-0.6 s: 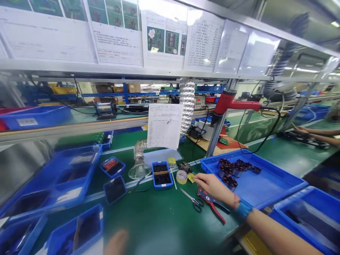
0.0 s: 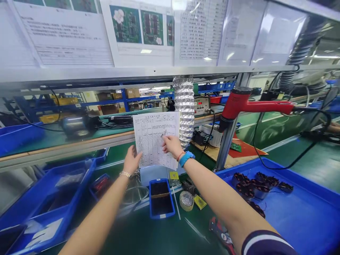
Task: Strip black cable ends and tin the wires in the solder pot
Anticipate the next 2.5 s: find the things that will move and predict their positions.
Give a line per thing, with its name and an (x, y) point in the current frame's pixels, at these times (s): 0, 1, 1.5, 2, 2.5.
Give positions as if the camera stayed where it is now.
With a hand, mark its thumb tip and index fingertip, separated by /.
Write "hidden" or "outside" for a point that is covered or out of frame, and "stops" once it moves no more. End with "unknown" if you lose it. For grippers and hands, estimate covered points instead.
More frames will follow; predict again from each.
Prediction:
printed paper forms: (156, 140) outside hidden hidden hidden
left hand: (142, 153)/(135, 145) (77, 248)/(88, 232) outside unknown
right hand: (163, 136)/(163, 140) (146, 199)/(145, 199) unknown

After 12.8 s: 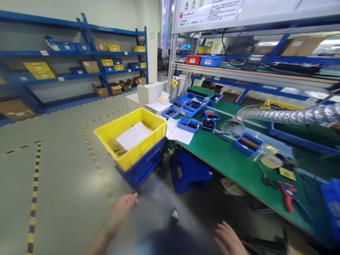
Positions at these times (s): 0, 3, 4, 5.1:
left hand: (137, 192)/(138, 205) (199, 158)/(195, 162) (210, 169)/(214, 171) (200, 165)/(202, 166)
right hand: (216, 237)/(213, 231) (248, 161)/(243, 160) (217, 154)/(211, 158) (203, 156)/(198, 159)

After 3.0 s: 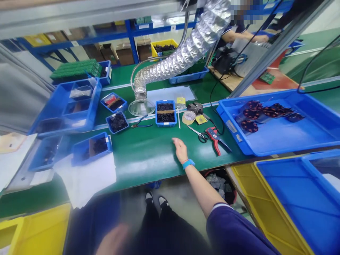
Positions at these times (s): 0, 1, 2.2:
left hand: (130, 230)/(131, 234) (158, 181)/(162, 181) (147, 191)/(149, 191)
right hand: (177, 143)/(173, 141) (148, 171)/(148, 179) (137, 196)/(136, 201)

